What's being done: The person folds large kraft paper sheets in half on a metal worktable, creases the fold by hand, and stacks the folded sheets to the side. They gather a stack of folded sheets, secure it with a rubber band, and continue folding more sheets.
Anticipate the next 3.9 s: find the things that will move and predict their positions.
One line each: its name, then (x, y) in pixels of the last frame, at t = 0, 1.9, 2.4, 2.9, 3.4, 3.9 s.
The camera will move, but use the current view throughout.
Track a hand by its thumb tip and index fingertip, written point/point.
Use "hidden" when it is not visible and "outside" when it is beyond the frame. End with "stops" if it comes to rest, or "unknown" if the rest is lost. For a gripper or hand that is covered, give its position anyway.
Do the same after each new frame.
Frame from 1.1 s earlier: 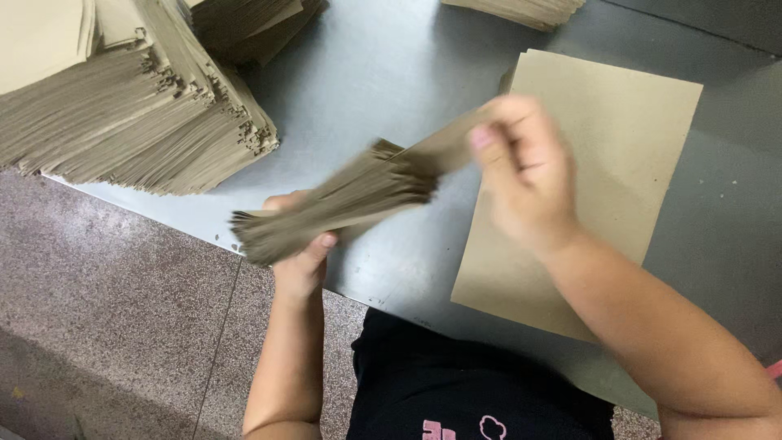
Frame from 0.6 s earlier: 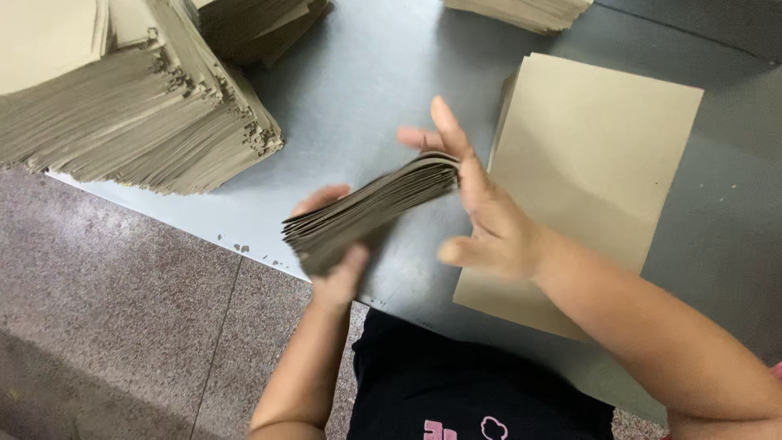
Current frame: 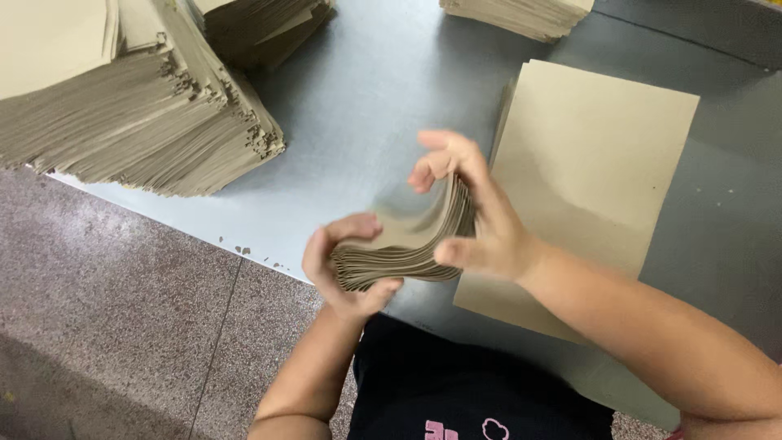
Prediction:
thick stack of folded kraft sheets: (516, 16) outside outside (468, 1) (334, 178) (365, 301)
left hand: (398, 282)/(320, 233) outside unknown
right hand: (447, 255)/(436, 146) outside outside (481, 9)/outside (356, 169)/(405, 118) (371, 284)/(394, 217)

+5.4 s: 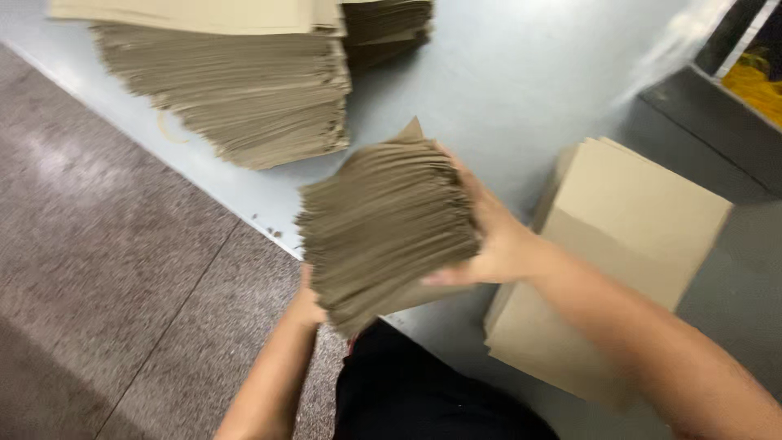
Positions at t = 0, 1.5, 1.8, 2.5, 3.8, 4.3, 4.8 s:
thick stack of folded kraft sheets: (385, 226) (363, 338) (421, 368) (375, 403) (381, 373) (418, 410) outside
yellow rubber band: hidden hidden hidden (400, 266) (442, 289) (506, 361) (399, 323)
left hand: (374, 275)/(366, 219) (312, 302)/(364, 262) (362, 311)/(404, 266) (366, 355)/(417, 284) (343, 400)/(370, 307) outside/(325, 366) outside/(356, 402)

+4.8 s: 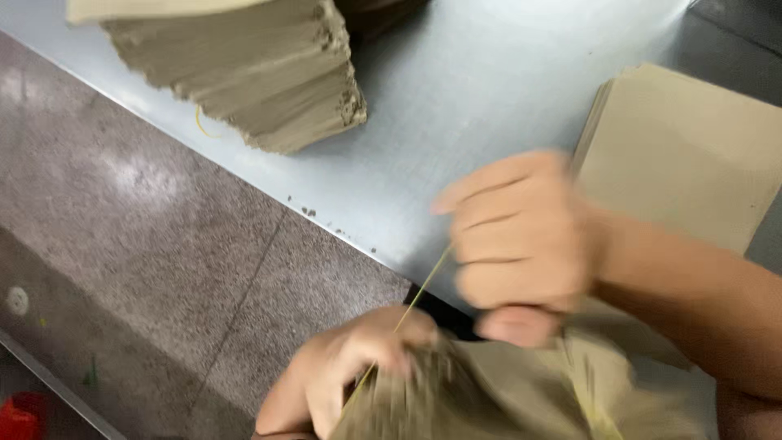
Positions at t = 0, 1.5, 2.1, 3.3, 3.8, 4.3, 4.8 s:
thick stack of folded kraft sheets: (477, 397) (383, 195) (426, 193) outside outside outside outside
yellow rubber band: (425, 284) (408, 262) hidden hidden hidden hidden hidden
left hand: (351, 432)/(394, 361) (384, 271)/(350, 198) (415, 239)/(385, 182) (406, 155)/(332, 28) (297, 101)/(234, 11) (275, 123)/(232, 47) (544, 329)/(552, 310)
right hand: (485, 304)/(518, 270) (460, 264)/(448, 142) (475, 196)/(461, 114) outside unknown

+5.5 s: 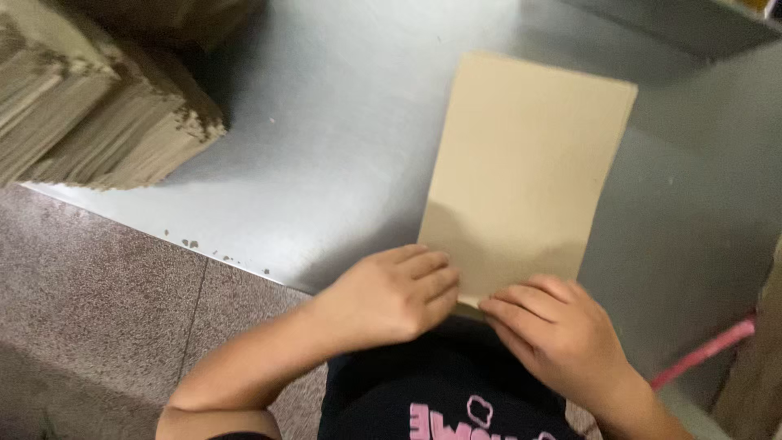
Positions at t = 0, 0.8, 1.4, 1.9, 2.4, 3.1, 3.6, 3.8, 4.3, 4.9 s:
kraft paper sheet: (525, 183) (519, 197) (520, 201) (519, 199) (517, 186) (486, 242) (472, 315) (497, 333) (340, 138) (356, 154)
left hand: (432, 308)/(447, 287) (426, 315)/(435, 302) (426, 316)/(428, 305) (444, 315)/(428, 298) (441, 298)/(406, 200) (462, 253)/(467, 220) (473, 319)/(466, 310) (438, 331)/(435, 324) (285, 191)/(313, 161) (429, 315)/(438, 298)
right hand: (493, 322)/(488, 303) (548, 215)/(561, 167) unknown

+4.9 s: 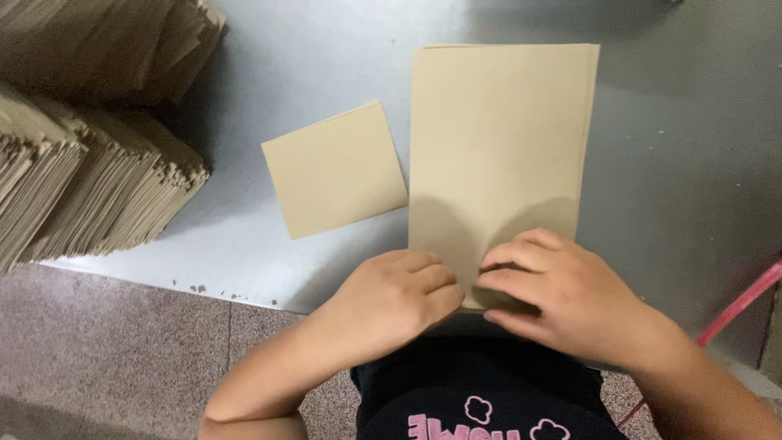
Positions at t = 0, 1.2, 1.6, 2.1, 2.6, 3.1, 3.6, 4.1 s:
kraft paper sheet: (499, 171) (489, 252) (514, 264) (507, 335) (364, 210) (349, 190) stops
kraft paper sheet: hidden (499, 173) (499, 173) (499, 173) (499, 173) (499, 173) (497, 173) (469, 265)
left hand: (441, 315)/(446, 297) (473, 262)/(457, 235) (461, 277)/(448, 246) (489, 333)/(452, 333) (266, 242)/(278, 223) (346, 254)/(328, 202) (443, 310)/(441, 292) (459, 293)/(465, 229)
right hand: (495, 316)/(486, 287) (569, 242)/(561, 213) (587, 243)/(565, 233) (513, 288)/(526, 282) (543, 269)/(571, 229) (498, 321)/(498, 299) (494, 314)/(489, 297) (545, 268)/(547, 235)

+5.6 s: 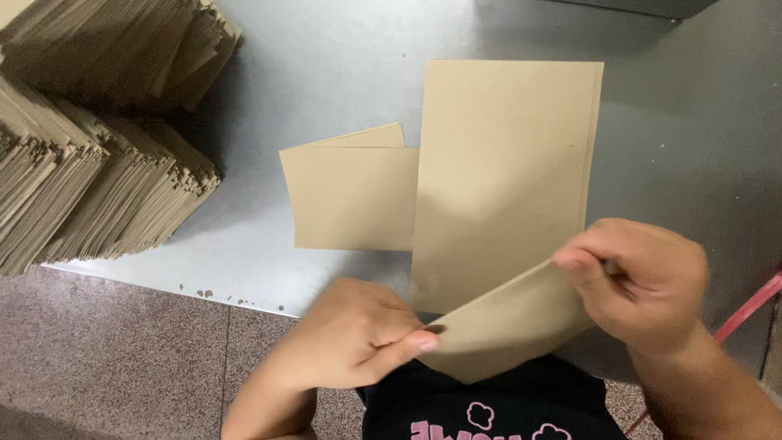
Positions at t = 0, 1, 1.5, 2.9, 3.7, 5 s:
kraft paper sheet: (507, 324) (359, 196) (359, 196) (359, 196) (359, 196) hidden
kraft paper sheet: (506, 183) (506, 183) (504, 182) (466, 268) (469, 277) (326, 169)
kraft paper sheet: hidden hidden hidden (505, 175) (505, 175) (471, 249)
left hand: (423, 336)/(400, 343) (434, 319)/(427, 277) (438, 314)/(443, 294) (433, 273)/(432, 269) (345, 303)/(349, 292) (457, 315)/(455, 232)
right hand: (558, 249)/(565, 247) (484, 329)/(479, 300) (487, 326)/(477, 299) (528, 263)/(522, 222) (547, 252)/(569, 230) (539, 306)/(541, 297)

